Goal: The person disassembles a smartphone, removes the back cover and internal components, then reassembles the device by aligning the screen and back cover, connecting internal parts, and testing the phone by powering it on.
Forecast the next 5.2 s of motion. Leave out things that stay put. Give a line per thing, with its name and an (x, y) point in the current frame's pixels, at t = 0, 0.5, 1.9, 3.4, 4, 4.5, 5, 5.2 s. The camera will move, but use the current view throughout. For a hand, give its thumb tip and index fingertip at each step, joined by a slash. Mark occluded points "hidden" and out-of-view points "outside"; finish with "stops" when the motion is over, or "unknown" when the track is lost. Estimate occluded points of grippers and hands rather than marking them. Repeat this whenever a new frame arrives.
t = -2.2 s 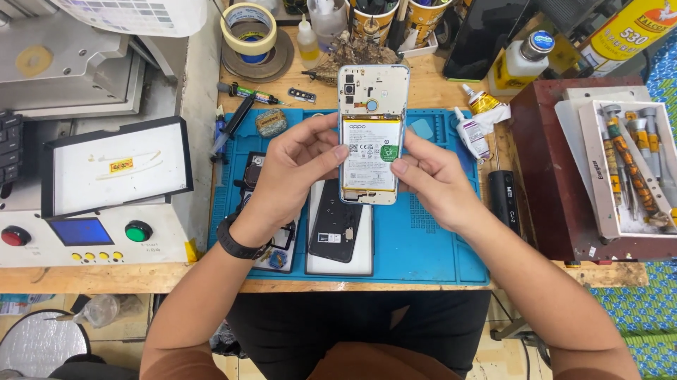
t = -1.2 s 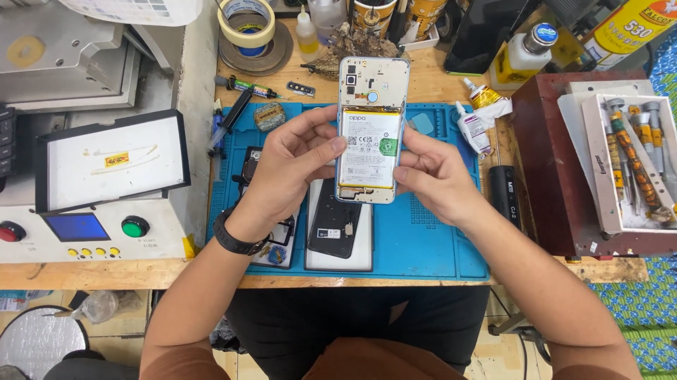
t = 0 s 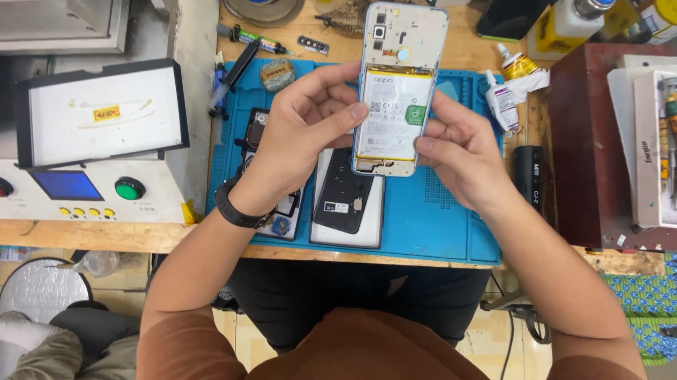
Oppo smartphone with exposed battery: (398, 93) (402, 93) (390, 136) (338, 104) (340, 108) (345, 110) (359, 118) (361, 119)
left hand: (359, 110)/(360, 71) (366, 117)/(369, 75) (373, 124)/(390, 79) (379, 128)/(331, 71) (382, 130)/(330, 73) (375, 123)/(337, 76) (390, 138)/(353, 90) (392, 139)/(353, 86)
right hand: (415, 139)/(401, 87) (425, 128)/(420, 74) (417, 129)/(398, 128) (376, 168)/(371, 153) (378, 172)/(371, 150) (381, 169)/(380, 155) (391, 164)/(395, 119) (393, 164)/(397, 128)

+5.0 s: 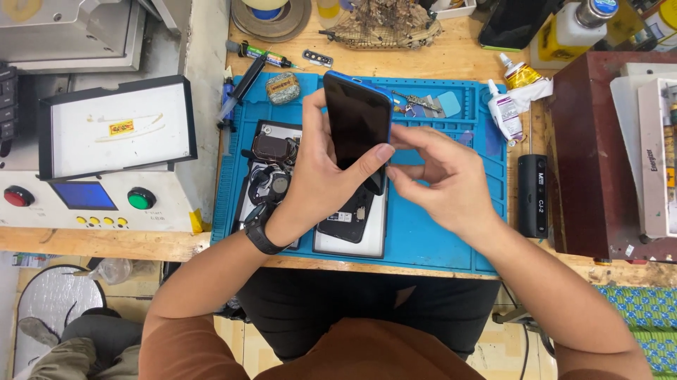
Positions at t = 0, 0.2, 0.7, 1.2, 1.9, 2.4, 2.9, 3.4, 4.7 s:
Oppo smartphone with exposed battery: (359, 130) (361, 131) (366, 134) (375, 138) (385, 144) (373, 139) (373, 147) (379, 159) (342, 118)
left hand: (388, 149)/(352, 103) (390, 150)/(352, 100) (399, 175)/(353, 89) (405, 185)/(367, 99) (395, 188)/(369, 97) (368, 174)/(377, 93) (352, 167)/(385, 109) (337, 132)/(401, 120) (357, 125)/(302, 36)
right hand: (391, 174)/(394, 131) (394, 174)/(397, 139) (396, 172)/(396, 152) (404, 168)/(405, 130) (428, 152)/(429, 127) (415, 164)/(416, 140) (409, 166)/(407, 150) (411, 157)/(407, 135) (379, 185)/(379, 150)

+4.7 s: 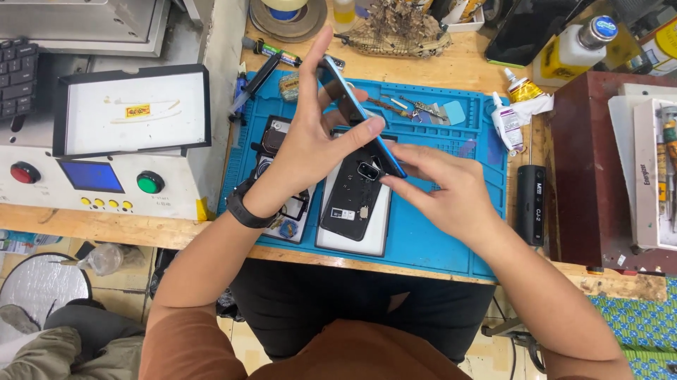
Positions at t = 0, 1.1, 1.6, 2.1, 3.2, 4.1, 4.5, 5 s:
Oppo smartphone with exposed battery: (359, 116) (376, 139) (372, 132) (375, 138) (380, 139) (399, 149) (404, 150) (398, 135)
left hand: (374, 122)/(328, 35) (403, 159)/(375, 65) (395, 142)/(365, 53) (401, 152)/(373, 66) (411, 176)/(369, 72) (406, 191)/(409, 101) (401, 179)/(428, 118) (356, 133)/(435, 133)
right hand: (388, 184)/(390, 150) (403, 177)/(399, 146) (407, 185)/(395, 143) (406, 179)/(398, 149) (405, 171)/(403, 151) (429, 163)/(438, 122) (442, 162)/(448, 132) (434, 160)/(436, 127)

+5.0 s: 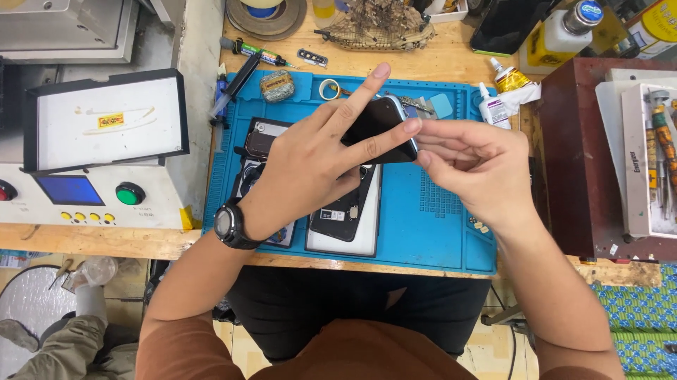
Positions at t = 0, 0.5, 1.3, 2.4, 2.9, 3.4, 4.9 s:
Oppo smartphone with exposed battery: (379, 132) (385, 141) (394, 149) (316, 122) (320, 126) (324, 123) (324, 130)
blue-edged phone midframe: hidden hidden (409, 174) (425, 186) stops
small black loudspeaker module: (352, 209) (352, 209) (352, 209) (352, 209) (348, 210) (340, 205) (338, 208)
left hand: (337, 132)/(415, 129) (347, 136)/(423, 142) (383, 188)/(412, 119) (281, 94)/(326, 85) (284, 97)/(343, 85) (274, 94)/(347, 69) (283, 93)/(358, 77)
right hand: (417, 157)/(418, 122) (420, 144)/(417, 116) (447, 113)/(435, 104) (399, 164)/(402, 148) (344, 218)/(343, 215) (337, 212)/(342, 207) (346, 217)/(336, 210)

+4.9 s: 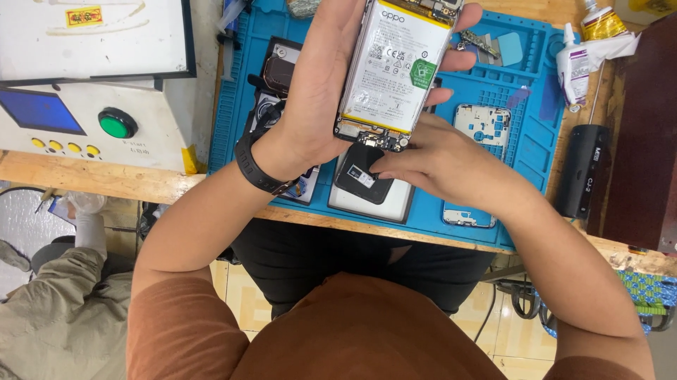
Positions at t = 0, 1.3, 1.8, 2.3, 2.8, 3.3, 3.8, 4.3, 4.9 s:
Oppo smartphone with exposed battery: (398, 61) (392, 59) (392, 61) (377, 65) (377, 58) (374, 60) (385, 60) (383, 59) (362, 49)
small black loudspeaker module: (377, 164) (372, 170) (369, 164) (366, 160) (368, 159) (373, 159) (369, 169) (394, 163) (408, 152)
left hand: outside (353, 1)/outside (348, 1)/(447, 1) (330, 38)/(383, 41) (326, 42)/(378, 45) (333, 41)/(379, 49) (338, 44)/(384, 53) (345, 21)/(394, 38) (327, 9)/(386, 30)
right hand: (385, 176)/(375, 167) (385, 170)/(374, 169) (379, 171)/(383, 162) (386, 162)/(382, 131) (379, 168)/(378, 147) (391, 153)/(377, 145) (393, 165)/(370, 160) (404, 162)/(391, 157) (409, 139)/(410, 154)

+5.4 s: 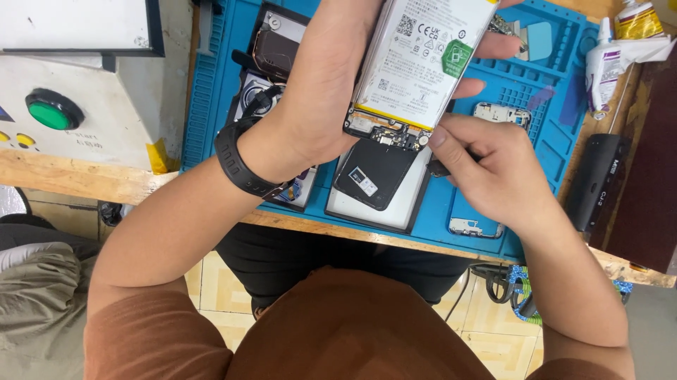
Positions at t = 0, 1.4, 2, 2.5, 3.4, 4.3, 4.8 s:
Oppo smartphone with exposed battery: (417, 53) (458, 77) (447, 74) (429, 60) (431, 62) (395, 22) (427, 34)
small black loudspeaker module: (438, 167) (500, 129) (495, 123) (492, 118) (488, 119) (480, 65) (498, 86)
long metal tweezers: hidden outside outside outside (615, 178) (540, 151) outside
left hand: outside (491, 117)/(498, 8) (488, 104)/(489, 5) (476, 89)/outside (480, 98)/(469, 11) (446, 39)/outside (480, 61)/outside
right hand: (432, 133)/(452, 170) (546, 109)/(559, 26) outside unknown

